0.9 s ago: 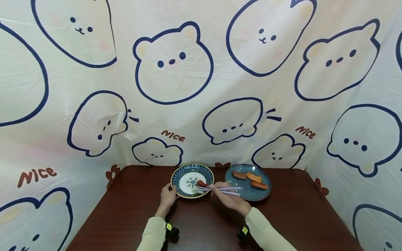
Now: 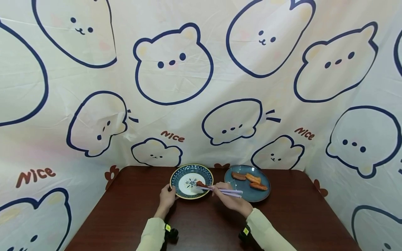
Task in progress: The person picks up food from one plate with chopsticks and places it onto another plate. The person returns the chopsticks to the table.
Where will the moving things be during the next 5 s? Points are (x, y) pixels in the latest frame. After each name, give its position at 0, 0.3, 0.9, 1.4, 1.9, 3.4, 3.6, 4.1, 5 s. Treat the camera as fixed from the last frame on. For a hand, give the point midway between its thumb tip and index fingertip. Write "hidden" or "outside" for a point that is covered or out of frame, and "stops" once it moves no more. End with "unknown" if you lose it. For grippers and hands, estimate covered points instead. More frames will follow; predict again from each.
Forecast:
purple chopsticks: (222, 191) (221, 190) (240, 184) (267, 184) (262, 183) (251, 177) (250, 177) (254, 172) (253, 174)
right hand: (208, 192) (208, 191) (227, 184) (252, 180) (250, 183) (241, 179) (241, 178) stops

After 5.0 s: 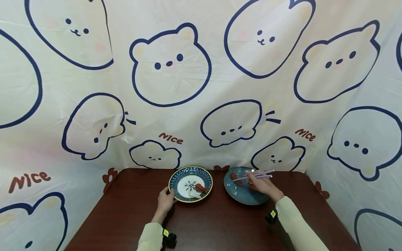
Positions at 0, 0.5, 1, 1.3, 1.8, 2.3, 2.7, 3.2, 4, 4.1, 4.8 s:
brown chicken wing: (236, 178) (237, 179) (237, 179) (237, 179) (236, 177) (235, 175) (235, 174) (235, 173) (233, 172) (233, 172) (228, 170)
right hand: (242, 178) (239, 181) (238, 182) (238, 182) (238, 183) (238, 181) (238, 181) (239, 181) (238, 181) (238, 181) (234, 179)

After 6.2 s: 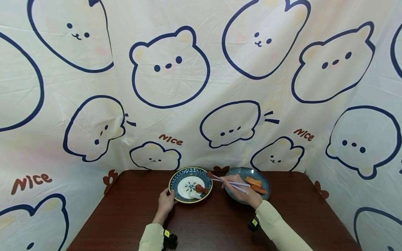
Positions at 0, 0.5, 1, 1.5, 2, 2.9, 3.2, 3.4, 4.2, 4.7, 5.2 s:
purple chopsticks: (229, 183) (226, 186) (222, 187) (221, 187) (220, 186) (220, 183) (221, 182) (222, 183) (233, 180) (245, 180) (264, 181)
brown chicken wing: (212, 176) (208, 179) (205, 182) (204, 182) stops
right hand: (217, 184) (213, 187) (210, 187) (208, 186) (206, 183) (206, 180) (208, 179) (208, 180) (219, 180) (231, 180) (250, 179)

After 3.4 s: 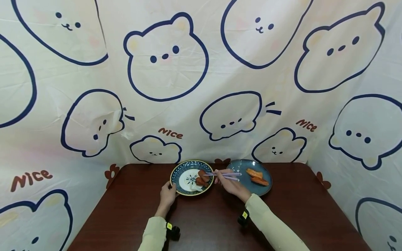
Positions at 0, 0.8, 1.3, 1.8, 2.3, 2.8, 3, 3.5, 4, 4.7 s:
purple chopsticks: (223, 176) (234, 173) (246, 173) (265, 173) (275, 177) (275, 180) (274, 180) (274, 180) (270, 179) (267, 179)
right hand: (209, 172) (220, 172) (232, 172) (252, 171) (259, 173) (260, 178) (261, 179) (262, 181) (259, 181) (255, 180)

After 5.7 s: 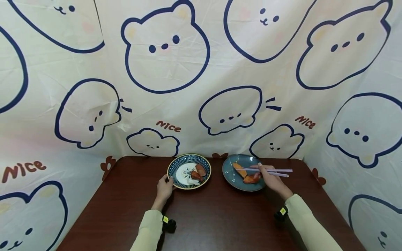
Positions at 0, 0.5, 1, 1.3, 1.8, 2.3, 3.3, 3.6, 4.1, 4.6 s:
purple chopsticks: (267, 171) (265, 173) (256, 176) (255, 177) (255, 177) (256, 174) (254, 177) (253, 179) (252, 180) (250, 180)
golden-orange chicken piece: (240, 170) (241, 170) (241, 170) (242, 170) (244, 169) (245, 168) (241, 165) (238, 163) (235, 162) (234, 163)
right hand: (250, 166) (248, 170) (244, 175) (244, 177) (242, 177) (244, 174) (240, 172) (238, 172) (236, 173) (234, 173)

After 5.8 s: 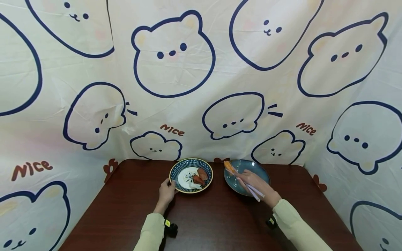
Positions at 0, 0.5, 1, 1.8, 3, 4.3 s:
purple chopsticks: (247, 185) (243, 186) (239, 185) (229, 185) (218, 188) (210, 190)
golden-orange chicken piece: (230, 167) (225, 167) (219, 167) (211, 167) (199, 172) (192, 176)
right hand: (231, 178) (227, 178) (222, 177) (212, 177) (202, 181) (194, 184)

